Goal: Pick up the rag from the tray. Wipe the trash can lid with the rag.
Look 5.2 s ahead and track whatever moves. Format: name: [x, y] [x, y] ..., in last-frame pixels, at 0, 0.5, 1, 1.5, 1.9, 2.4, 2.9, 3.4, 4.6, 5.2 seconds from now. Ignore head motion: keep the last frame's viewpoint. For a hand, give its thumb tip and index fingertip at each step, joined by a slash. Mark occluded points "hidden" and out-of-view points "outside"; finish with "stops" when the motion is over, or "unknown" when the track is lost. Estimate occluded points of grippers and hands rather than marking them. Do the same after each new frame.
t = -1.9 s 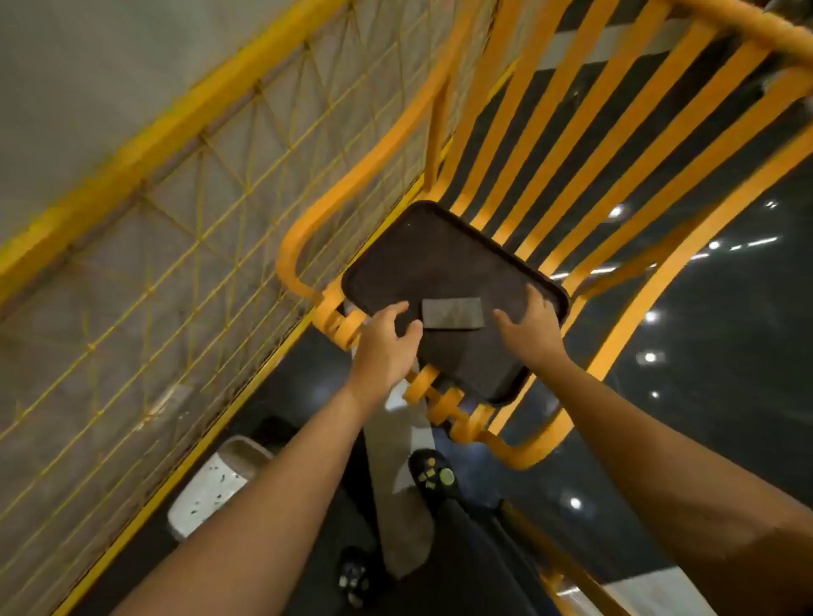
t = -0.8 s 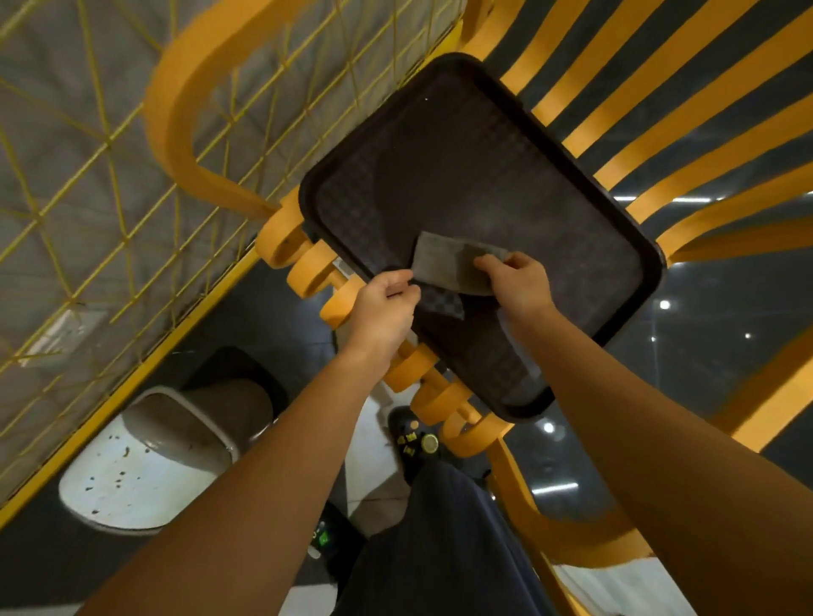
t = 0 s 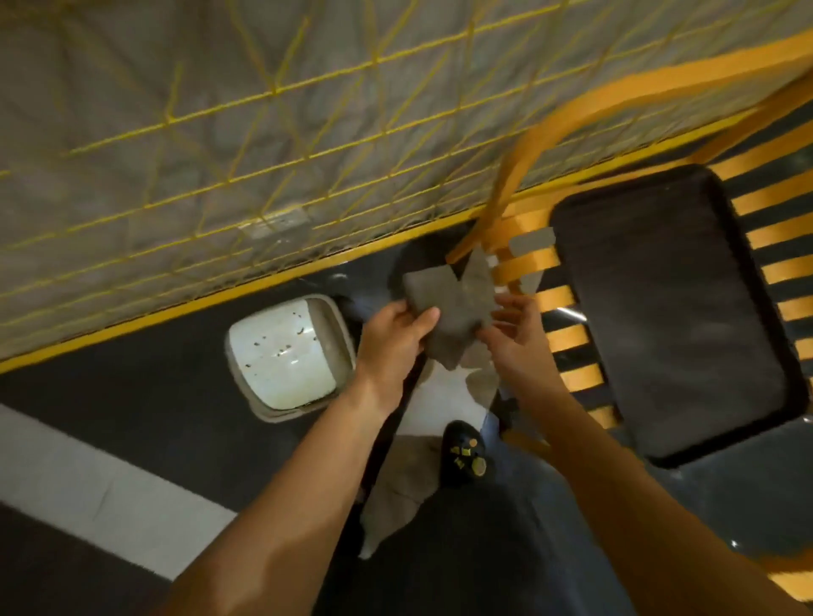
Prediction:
gray rag: [450, 306] [198, 407] [254, 414] [256, 487] [223, 536] [215, 444] [246, 352] [264, 338] [228, 334] [258, 358]
left hand: [434, 309]/[437, 297] [198, 374]/[193, 357] [250, 405]/[273, 383] [223, 492]/[241, 463] [201, 568]/[176, 525] [203, 444]/[175, 427] [254, 349]/[231, 325] [271, 348]/[258, 326] [227, 343]/[221, 329] [263, 368]/[254, 347]
right hand: [476, 323]/[493, 296] [212, 412]/[219, 364] [256, 398]/[269, 391] [326, 457]/[320, 448] [311, 519]/[314, 489] [300, 419]/[302, 378] [291, 364]/[280, 310] stops

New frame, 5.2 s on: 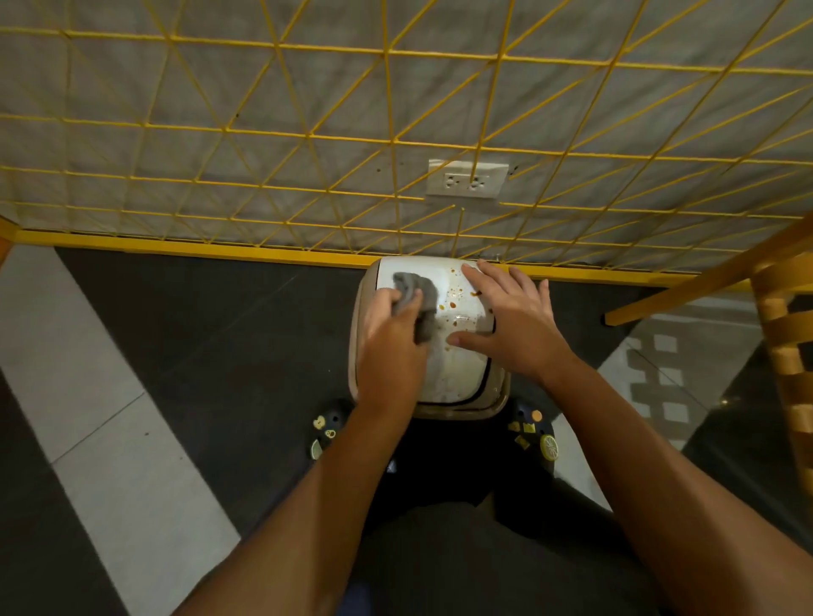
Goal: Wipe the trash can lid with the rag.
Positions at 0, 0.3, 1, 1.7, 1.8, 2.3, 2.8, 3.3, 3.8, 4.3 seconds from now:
gray rag: [417, 301] [391, 280] [441, 285] [446, 244] [482, 240] [469, 264] [467, 264] [481, 270] [468, 276] [465, 288]
left hand: [415, 318]/[416, 286] [391, 288]/[387, 269] [447, 292]/[441, 268] [469, 266]/[429, 209] [477, 281]/[448, 205] [420, 308]/[399, 248] stops
right hand: [448, 333]/[467, 256] [450, 333]/[468, 257] [448, 332]/[467, 257] [446, 238]/[438, 233] [459, 232]/[438, 228] [471, 272]/[470, 242] [479, 274]/[475, 237] [489, 279]/[484, 247] [472, 282]/[479, 252] [475, 301]/[475, 264]

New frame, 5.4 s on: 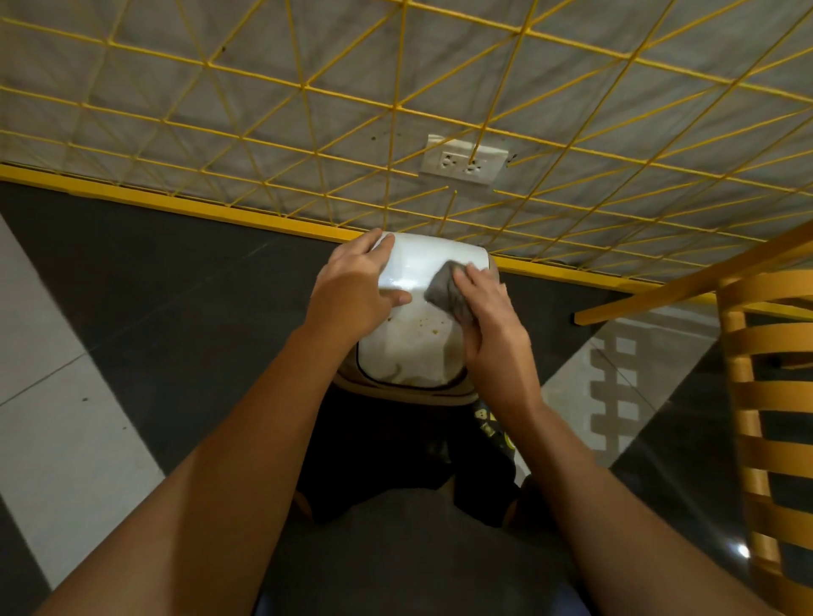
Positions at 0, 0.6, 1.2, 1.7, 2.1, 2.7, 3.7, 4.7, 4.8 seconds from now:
gray rag: [446, 288] [460, 284] [341, 242] [309, 239] [390, 262] [399, 261] [430, 300] [380, 308] [406, 307]
small beige trash can with white lid: [415, 316] [415, 316] [415, 316] [418, 325] [417, 330] stops
left hand: [408, 287]/[389, 221] [490, 287]/[455, 226] [343, 258]/[325, 199] [329, 239]/[304, 218] [390, 277]/[374, 230] [403, 267]/[393, 238] [442, 319]/[434, 278] [394, 308]/[373, 277] [421, 318]/[408, 279]
right hand: [468, 315]/[460, 270] [484, 270]/[452, 271] [434, 297]/[432, 238] [442, 312]/[471, 264] [460, 307]/[477, 284] [458, 313]/[457, 272] stops

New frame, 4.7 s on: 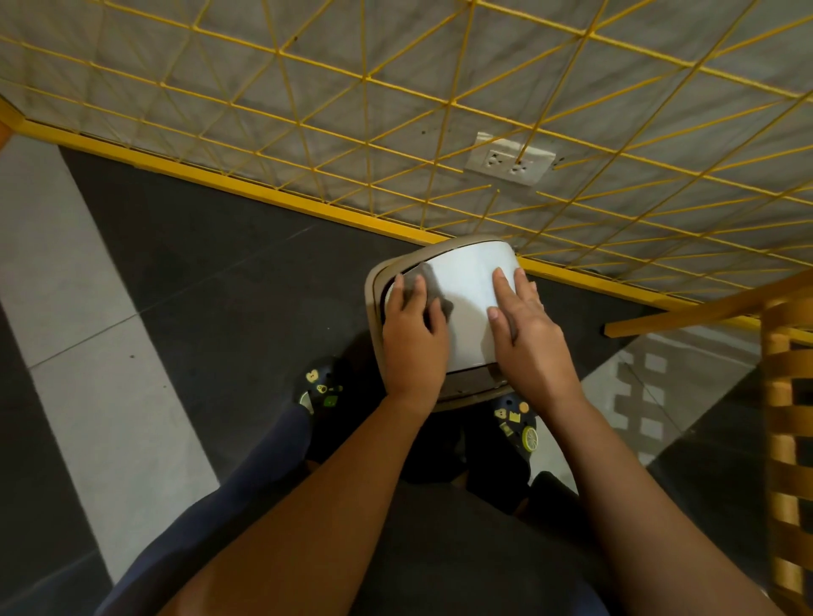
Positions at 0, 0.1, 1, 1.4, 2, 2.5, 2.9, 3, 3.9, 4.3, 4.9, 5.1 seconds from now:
gray rag: [419, 293] [445, 294] [435, 296] [498, 285] [484, 258] [512, 279] [507, 235] [517, 248] [527, 263] [530, 317] [524, 291] [515, 309]
left hand: [433, 294]/[415, 263] [458, 306]/[449, 268] [422, 262]/[415, 238] [487, 258]/[521, 237] [477, 327]/[460, 238] stops
right hand: [494, 305]/[497, 265] [494, 305]/[497, 265] [496, 295]/[500, 265] [496, 262]/[498, 234] [475, 276]/[498, 233] [515, 298]/[516, 261] [512, 241]/[509, 235] [521, 258]/[519, 246] [530, 268]/[529, 258] [526, 338]/[544, 307] [526, 311]/[537, 275] [512, 335]/[527, 292]

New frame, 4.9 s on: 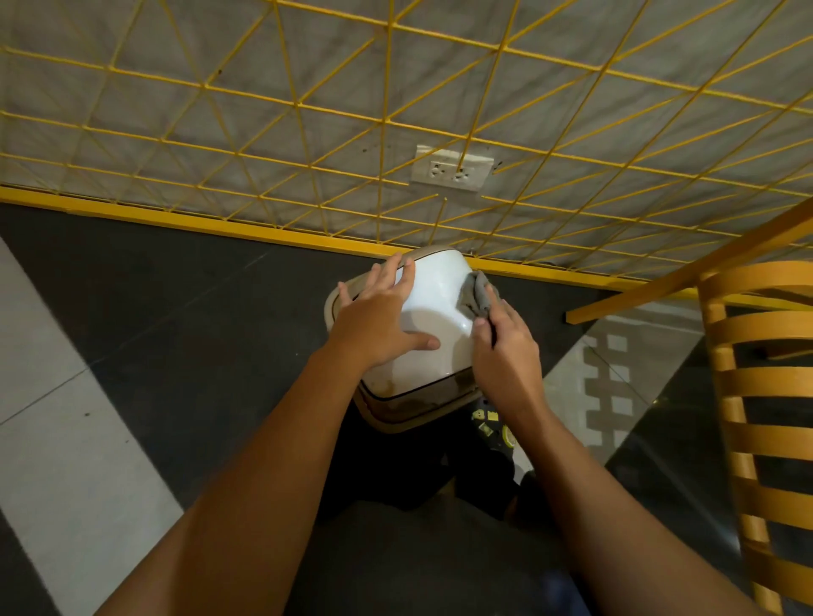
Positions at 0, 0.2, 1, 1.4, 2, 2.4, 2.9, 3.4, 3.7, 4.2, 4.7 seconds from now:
gray rag: [478, 296] [472, 315] [484, 302] [489, 274] [460, 262] [440, 267] [422, 307] [440, 314] [444, 306] [442, 311] [426, 360]
small beige trash can with white lid: [410, 337] [409, 337] [429, 303] [435, 304] [420, 309] [391, 323] [397, 324] stops
left hand: [442, 339]/[412, 252] [441, 338]/[413, 250] [418, 288]/[384, 248] [410, 305]/[372, 258] [412, 290]/[397, 235] [391, 328]/[342, 274] [395, 327]/[374, 245] stops
right hand: [483, 315]/[488, 279] [471, 341]/[480, 296] [489, 323]/[482, 280] [493, 295]/[484, 253] [469, 280]/[457, 244] [445, 290]/[445, 250] [412, 319]/[433, 288] [431, 317]/[448, 298] [439, 311]/[446, 299] [431, 320]/[446, 298] [422, 364]/[421, 362]

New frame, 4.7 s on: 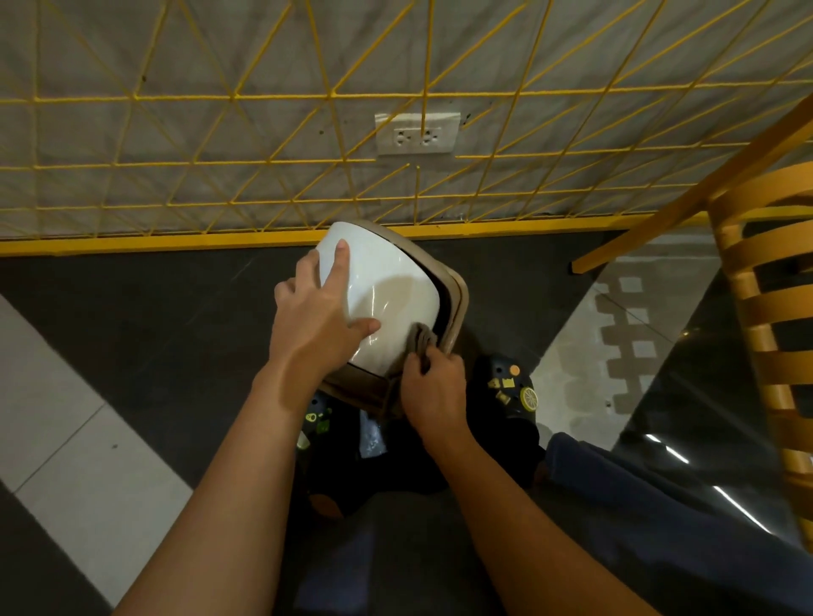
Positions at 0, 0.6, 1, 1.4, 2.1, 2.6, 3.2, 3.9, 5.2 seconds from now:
gray rag: [420, 343] [418, 344] [421, 365] [401, 356] [401, 336] [410, 312] [402, 327] [437, 368] [458, 339]
left hand: [378, 314]/[340, 232] [376, 314]/[339, 233] [377, 311]/[338, 234] [377, 313]/[339, 234] [370, 314]/[340, 235] [374, 314]/[340, 235] [375, 311]/[340, 232] [378, 311]/[339, 233] [427, 283]/[410, 219]
right hand: [415, 348]/[417, 345] [422, 334]/[416, 344] [430, 357]/[415, 352] [411, 350]/[393, 344] [413, 350]/[401, 338] [424, 333]/[399, 317] [401, 318]/[420, 291] [446, 398]/[431, 344] [463, 360]/[457, 318]

